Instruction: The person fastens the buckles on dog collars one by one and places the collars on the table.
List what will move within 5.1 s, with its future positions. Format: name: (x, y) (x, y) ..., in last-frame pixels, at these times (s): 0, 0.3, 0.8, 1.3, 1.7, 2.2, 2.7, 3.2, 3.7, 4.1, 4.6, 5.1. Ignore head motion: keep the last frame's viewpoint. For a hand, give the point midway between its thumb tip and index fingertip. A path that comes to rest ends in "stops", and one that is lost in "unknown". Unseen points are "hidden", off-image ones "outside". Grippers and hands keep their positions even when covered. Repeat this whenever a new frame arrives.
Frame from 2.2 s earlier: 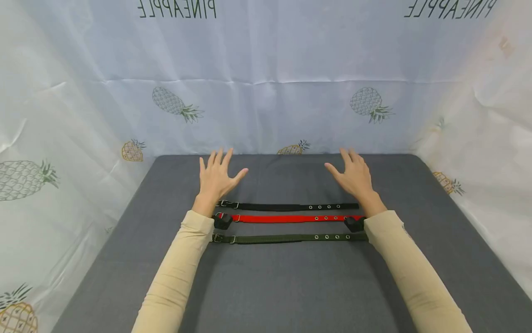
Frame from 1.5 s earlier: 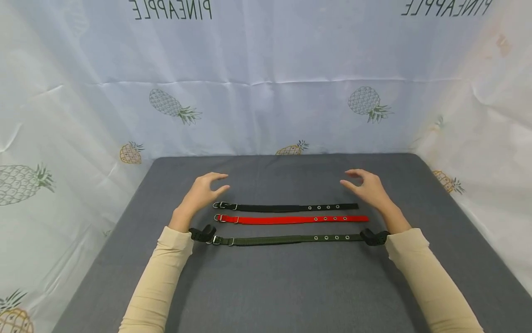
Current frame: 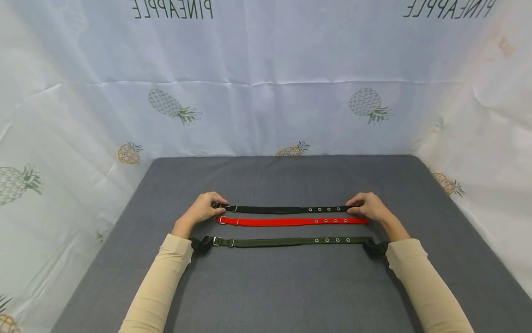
black dog collar: (285, 210) (285, 207) (284, 200) (284, 191) (286, 185) (289, 182) (292, 194) (290, 205) (287, 219) (285, 227) (288, 228) (291, 228)
left hand: (225, 208) (222, 206) (218, 200) (214, 196) (216, 192) (224, 186) (234, 185) (246, 187) (264, 192) (268, 184) (273, 182) (280, 192)
right hand: (349, 211) (350, 207) (352, 199) (357, 192) (359, 187) (359, 178) (348, 178) (330, 180) (315, 188) (304, 191) (300, 192) (298, 199)

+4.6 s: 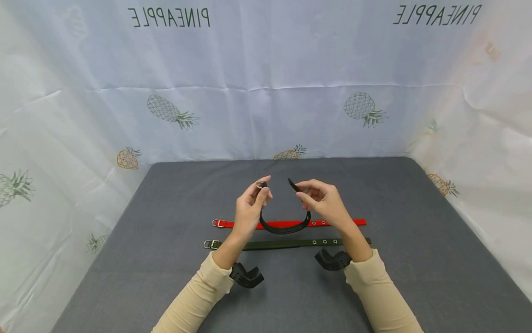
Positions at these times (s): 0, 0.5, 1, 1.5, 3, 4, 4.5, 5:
left hand: (270, 184) (277, 194) (277, 197) (281, 202) (282, 205) stops
right hand: (296, 194) (295, 200) (293, 200) (292, 204) (290, 202) (287, 203) (281, 205) (282, 207)

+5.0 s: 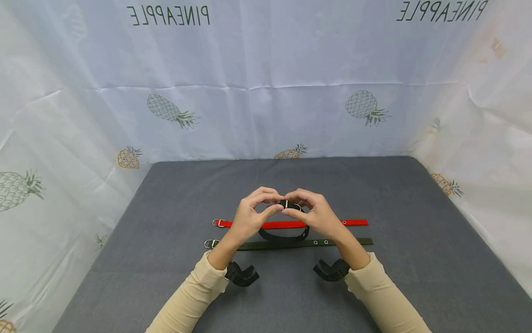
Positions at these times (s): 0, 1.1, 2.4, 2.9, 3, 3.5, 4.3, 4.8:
left hand: (283, 207) (265, 192) (272, 197) (280, 202) (280, 202) (281, 204) (277, 203) (280, 207)

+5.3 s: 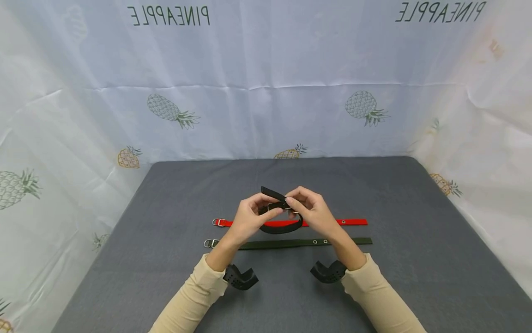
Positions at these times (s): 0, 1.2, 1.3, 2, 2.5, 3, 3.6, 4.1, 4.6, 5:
right hand: (285, 203) (290, 198) (290, 199) (286, 205) (289, 207) (287, 212) (289, 210) (285, 207) (289, 210) (288, 214)

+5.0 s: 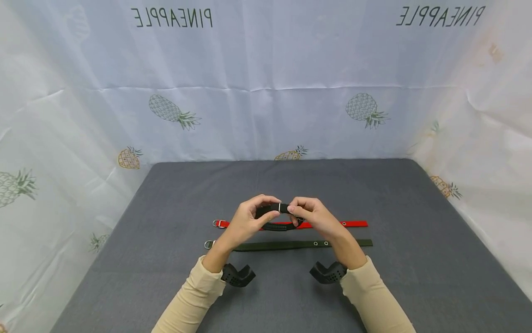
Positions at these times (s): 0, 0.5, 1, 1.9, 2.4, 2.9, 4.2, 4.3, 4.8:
black dog collar: (278, 216) (278, 214) (275, 211) (280, 210) (286, 206) (296, 194) (318, 177) (319, 178) (321, 181)
left hand: (280, 211) (277, 206) (270, 199) (271, 202) (265, 198) (260, 196) stops
right hand: (290, 215) (291, 205) (294, 207) (298, 206) (303, 202) (312, 195) (328, 187) stops

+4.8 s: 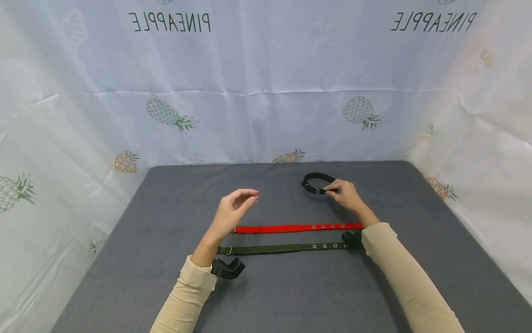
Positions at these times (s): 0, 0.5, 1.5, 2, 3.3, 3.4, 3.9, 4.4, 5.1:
red dog collar: (288, 228) (288, 228) (288, 228) (288, 228) (288, 228) (288, 228) (289, 228) (289, 226) (290, 207)
left hand: (256, 198) (256, 199) (256, 199) (246, 196) (224, 223) (224, 225) (224, 232) (222, 227) (220, 210)
right hand: (327, 192) (325, 198) (325, 197) (331, 200) (355, 227) (355, 228) (354, 229) (354, 228) (361, 209)

